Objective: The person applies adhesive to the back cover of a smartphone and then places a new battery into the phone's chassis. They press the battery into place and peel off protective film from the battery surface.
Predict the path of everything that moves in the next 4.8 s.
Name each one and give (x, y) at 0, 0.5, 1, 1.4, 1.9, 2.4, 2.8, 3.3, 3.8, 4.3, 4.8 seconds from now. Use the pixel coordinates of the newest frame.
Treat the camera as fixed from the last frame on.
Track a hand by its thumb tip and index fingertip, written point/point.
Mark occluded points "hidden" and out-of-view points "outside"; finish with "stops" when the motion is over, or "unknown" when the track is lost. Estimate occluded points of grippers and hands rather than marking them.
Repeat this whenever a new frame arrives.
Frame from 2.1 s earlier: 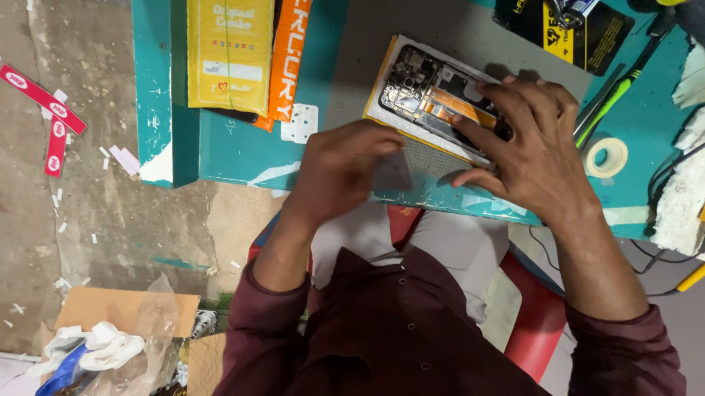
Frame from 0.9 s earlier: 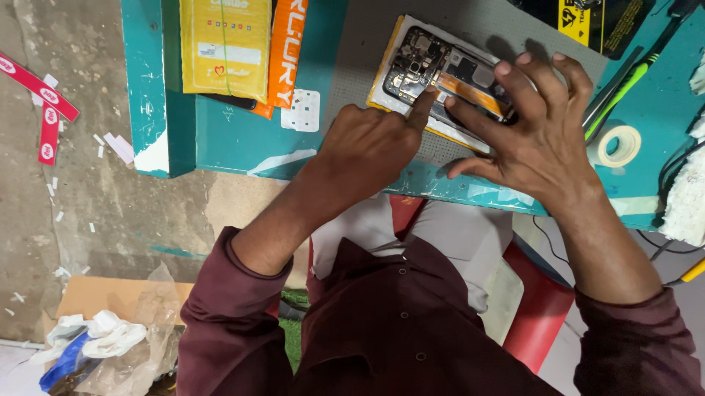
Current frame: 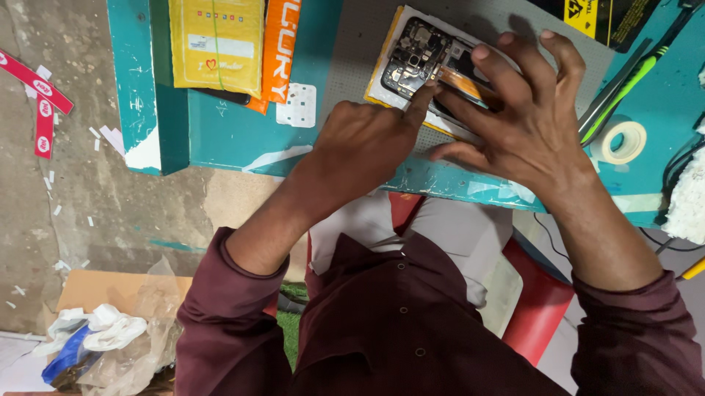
silver phone battery with yellow edges: hidden hidden (369, 179) (370, 172) (361, 177) (366, 172) (364, 169) (366, 166) (365, 164) (363, 164) (355, 170)
left hand: (390, 134)/(424, 77) (380, 136)/(423, 78) (378, 137)/(425, 77) (387, 135)/(425, 78) (371, 130)/(419, 69) (375, 134)/(424, 74) (374, 132)/(421, 71) (389, 130)/(426, 69) (385, 126)/(422, 64) (383, 131)/(423, 64) (369, 125)/(417, 61)
right hand: (437, 164)/(450, 98) (437, 136)/(448, 98) (439, 135)/(444, 95) (440, 134)/(443, 99) (508, 180)/(529, 159) (462, 249)/(503, 216) (465, 243)/(503, 214) (473, 180)/(499, 146) (448, 162)/(466, 102) (429, 144)/(440, 83) (430, 128)/(434, 81)

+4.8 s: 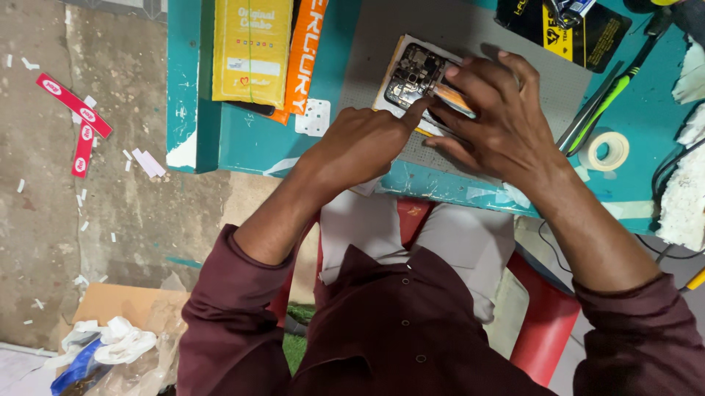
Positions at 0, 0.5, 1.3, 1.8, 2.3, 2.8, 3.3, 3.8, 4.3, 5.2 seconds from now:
silver phone battery with yellow edges: (367, 184) (365, 180) (362, 166) (350, 190) (351, 194) (351, 189) (357, 188) (432, 209) (484, 179) (496, 118)
left hand: (379, 145)/(419, 92) (380, 134)/(417, 92) (397, 115)/(424, 80) (356, 157)/(392, 105) (362, 164)/(391, 107) (365, 160)/(390, 106) (379, 156)/(393, 124) (418, 180)/(417, 150) (443, 164)/(444, 123) (409, 131)/(390, 73)
right hand: (431, 147)/(434, 107) (432, 140)/(431, 103) (430, 140)/(430, 102) (420, 143)/(429, 106) (412, 143)/(430, 114) (423, 137)/(430, 109) (417, 136)/(433, 112) (409, 249)/(473, 198) (461, 190)/(500, 165) (493, 156)/(496, 123)

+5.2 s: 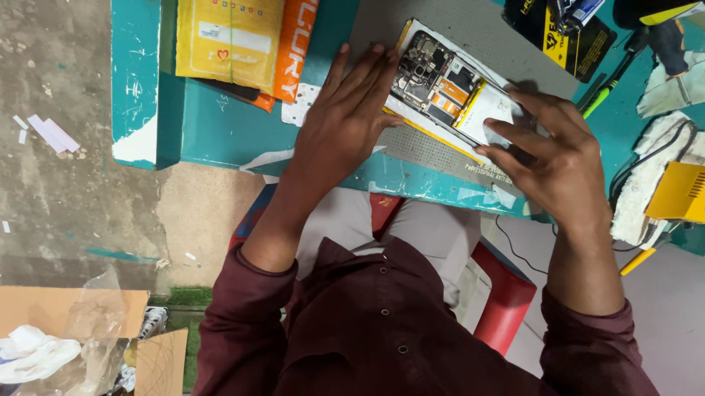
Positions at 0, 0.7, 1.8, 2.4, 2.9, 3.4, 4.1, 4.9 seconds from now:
silver phone battery with yellow edges: (491, 117) (474, 106) (466, 99) (466, 99) (473, 111) (471, 115) stops
left hand: (404, 122)/(393, 55) (401, 112)/(399, 62) (400, 113)/(398, 64) (391, 114)/(411, 75) (431, 148)/(452, 118) stops
right hand: (482, 155)/(492, 122) (463, 144)/(470, 114) (468, 133)/(463, 118) (475, 128)/(473, 103) (464, 93)/(463, 69) (459, 86)/(455, 72) (458, 79)/(456, 69) (454, 79)/(455, 72)

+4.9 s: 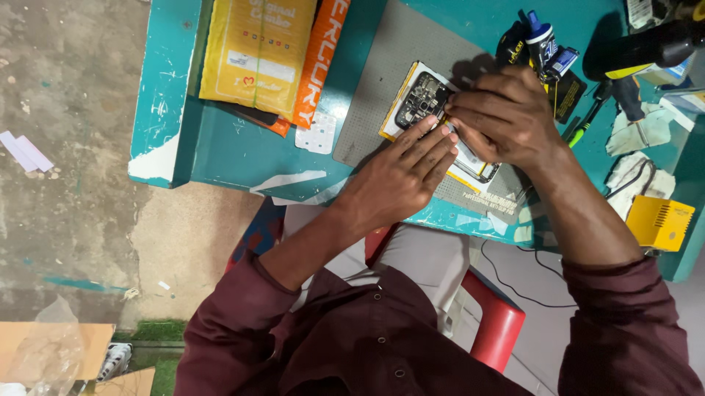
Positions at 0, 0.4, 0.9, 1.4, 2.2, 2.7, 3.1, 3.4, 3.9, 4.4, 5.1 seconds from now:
open smartphone chassis: (449, 124) (449, 124) (449, 124) (449, 124) (449, 124) (449, 124) (449, 124) (449, 124) (458, 128) (473, 131) (521, 147)
silver phone battery with yellow edges: (465, 147) (466, 145) (466, 134) (466, 134) (466, 134) (466, 134) (466, 134) (466, 134) (472, 137) (487, 140) (537, 155)
left hand: (431, 175)/(451, 146) (433, 169)/(455, 144) (436, 169)/(451, 144) (425, 171)/(446, 152) (427, 173)/(448, 151) (426, 171)/(450, 149) (430, 169)/(454, 147) (431, 172)/(455, 147) (430, 141)/(446, 81) (419, 148)/(470, 80) (508, 295)/(537, 298)
right hand: (452, 115)/(453, 109) (462, 117)/(464, 107) (468, 185)/(525, 120) (479, 191)/(515, 139) (466, 176)/(486, 116) (452, 164)/(471, 104) (450, 160)/(464, 101) (451, 160)/(463, 99) (456, 181)/(493, 100) (454, 172)/(510, 101) (472, 174)/(559, 101)

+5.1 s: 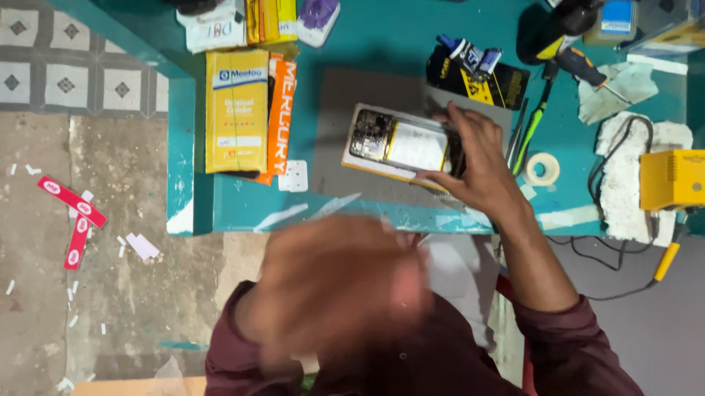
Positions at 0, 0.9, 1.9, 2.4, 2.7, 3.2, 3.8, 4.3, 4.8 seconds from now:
open smartphone chassis: (405, 144) (410, 185) (397, 137) (390, 112) (392, 114) (392, 110) (387, 112) (378, 127) (378, 131)
silver phone battery with yellow edges: (418, 146) (422, 190) (409, 139) (401, 114) (401, 117) (400, 113) (395, 115) (387, 131) (387, 135)
left hand: (399, 252)/(411, 246) outside (376, 171)/(373, 120) (382, 172)/(384, 115) (381, 173)/(381, 121) (380, 172)/(379, 121) (380, 172)/(379, 119) (380, 179)/(373, 117) (377, 182)/(369, 115)
right hand: (423, 179)/(454, 103) (469, 288)/(472, 277) (422, 186)/(449, 111) (432, 158)/(436, 123) (456, 148)/(448, 141) (461, 161)/(453, 150) (458, 161)/(453, 151) (464, 163)/(458, 153) (477, 161)/(464, 151)

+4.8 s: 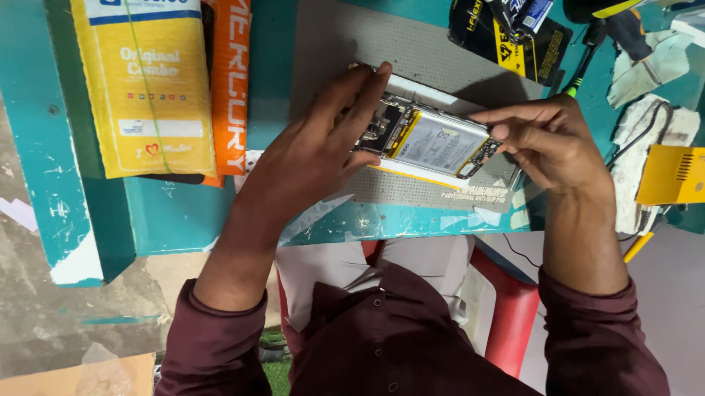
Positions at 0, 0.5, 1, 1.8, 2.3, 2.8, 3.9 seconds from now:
open smartphone chassis: (427, 136) (421, 141) (408, 148) (397, 155) (388, 160) (370, 166) (365, 164)
silver phone battery with yellow edges: (441, 143) (435, 148) (424, 156) (414, 163) (404, 168) (386, 177) (378, 173)
left hand: (381, 171)/(386, 72) (379, 168)/(389, 74) (376, 167)/(393, 83) (378, 159)/(393, 88) (383, 166)/(397, 92) (385, 172)/(398, 90) (362, 141)/(414, 114)
right hand: (505, 132)/(489, 116) (492, 133)/(483, 117) (472, 129)/(467, 111) (465, 132)/(459, 107) (458, 129)/(460, 111) (430, 134)/(432, 108) (427, 133)/(427, 111)

